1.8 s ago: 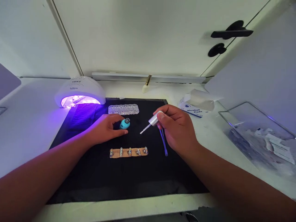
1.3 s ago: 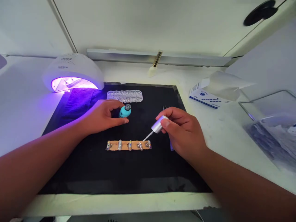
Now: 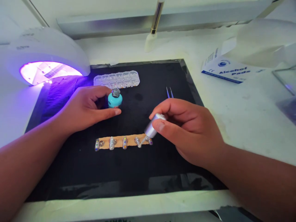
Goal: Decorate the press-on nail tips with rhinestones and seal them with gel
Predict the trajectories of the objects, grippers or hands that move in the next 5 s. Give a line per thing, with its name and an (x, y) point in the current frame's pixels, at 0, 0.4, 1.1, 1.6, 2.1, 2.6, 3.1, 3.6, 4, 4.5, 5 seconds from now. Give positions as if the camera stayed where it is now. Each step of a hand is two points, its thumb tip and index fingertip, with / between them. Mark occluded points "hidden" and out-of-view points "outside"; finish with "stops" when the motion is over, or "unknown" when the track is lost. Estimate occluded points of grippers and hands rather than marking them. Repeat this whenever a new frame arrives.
silver polish cap with brush: (154, 126) (155, 124) (154, 123) (154, 123) (155, 122) (154, 120) (152, 121) (153, 119) (153, 116) (151, 116) (149, 117)
right hand: (147, 119)/(153, 125) (147, 117)/(156, 124) (147, 115)/(154, 122) (148, 117)/(154, 122) (148, 114)/(156, 121) (147, 112)/(154, 119) (146, 114)/(152, 121) (146, 110)/(152, 119) (146, 107)/(153, 116) (143, 107)/(153, 118) (140, 107)/(151, 118)

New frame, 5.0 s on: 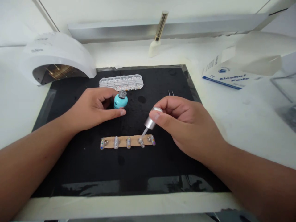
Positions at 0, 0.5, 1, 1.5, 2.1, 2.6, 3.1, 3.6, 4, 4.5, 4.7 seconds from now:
silver polish cap with brush: (153, 119) (152, 119) (151, 121) (152, 129) (155, 124) (154, 125) (153, 122) (158, 118) (153, 125) (152, 119) (154, 116)
right hand: (145, 109)/(154, 120) (145, 110)/(154, 119) (145, 113)/(153, 121) (145, 123)/(154, 127) (149, 118)/(156, 122) (147, 120)/(155, 124) (147, 115)/(155, 120) (151, 109)/(157, 116) (146, 120)/(154, 124) (147, 112)/(154, 117) (148, 110)/(154, 116)

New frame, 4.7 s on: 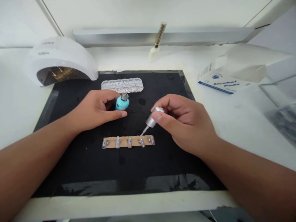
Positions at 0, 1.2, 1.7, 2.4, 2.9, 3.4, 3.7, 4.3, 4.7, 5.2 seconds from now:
turquoise gel polish bottle: (123, 103) (131, 114) stops
silver polish cap with brush: (154, 118) (162, 99) (147, 106) (164, 97) (166, 95) (165, 94) (165, 94) (166, 93) (167, 92) (171, 91)
left hand: (126, 113)/(121, 109) (133, 125)/(131, 117) (133, 126)/(131, 118) (133, 125)/(132, 117) stops
right hand: (149, 112)/(154, 117) (161, 96)/(161, 95) (144, 104)/(146, 106) (162, 92)/(164, 97) (166, 85)/(167, 94) (165, 84)/(165, 94) (166, 84)/(166, 93) (169, 83)/(167, 92) (169, 81)/(168, 91) (175, 76)/(171, 90)

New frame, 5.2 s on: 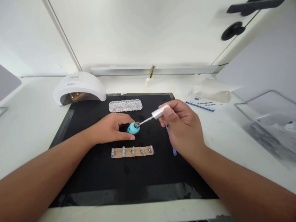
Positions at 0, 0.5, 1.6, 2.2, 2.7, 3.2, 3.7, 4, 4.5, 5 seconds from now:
silver polish cap with brush: (160, 112) (167, 129) (159, 133) (158, 134) (157, 135) (159, 130) (157, 132) stops
left hand: (135, 138)/(135, 130) (132, 138)/(132, 130) (132, 138)/(130, 132) stops
right hand: (161, 104)/(161, 111) (164, 118)/(167, 125) (153, 127)/(161, 133) (152, 128)/(160, 134) (150, 130)/(159, 135) (153, 123)/(161, 130) (151, 126)/(160, 132) (152, 125)/(160, 131) (152, 127)/(158, 131) (153, 129)/(158, 134)

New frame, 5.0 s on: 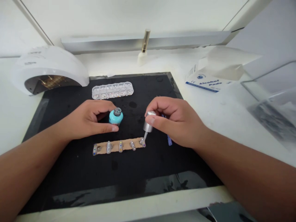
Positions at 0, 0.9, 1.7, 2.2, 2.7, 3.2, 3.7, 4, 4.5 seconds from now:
silver polish cap with brush: (149, 122) (150, 117) (149, 118) (148, 122) (151, 118) (149, 117) (148, 120) (150, 115) (148, 115)
right hand: (143, 116)/(151, 122) (143, 110)/(152, 116) (142, 111)/(152, 118) (141, 114)/(151, 121) (144, 109)/(154, 118) (141, 110)/(151, 117) (138, 113)/(151, 120) (141, 106)/(154, 115) (139, 108)/(151, 116)

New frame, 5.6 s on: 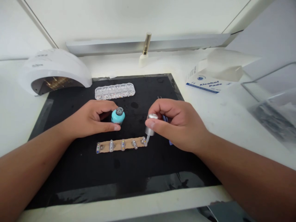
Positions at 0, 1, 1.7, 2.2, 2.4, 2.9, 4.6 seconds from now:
turquoise gel polish bottle: (118, 116) (122, 116) (126, 117) (127, 116) (128, 117) (157, 86) (154, 73)
silver polish cap with brush: (151, 125) (157, 97) (145, 102) (133, 111) (136, 113) (160, 77) (157, 60)
left hand: (121, 127)/(118, 121) (125, 125)/(125, 118) (128, 125)/(128, 118) (130, 125)/(129, 118) (130, 126)/(129, 118) (158, 92)/(153, 89) (89, 153)/(93, 123)
right hand: (143, 118)/(154, 123) (157, 86)/(157, 98) (143, 100)/(144, 99) (130, 113)/(130, 110) (133, 116)/(134, 115) (155, 79)/(155, 77) (206, 83)/(200, 87)

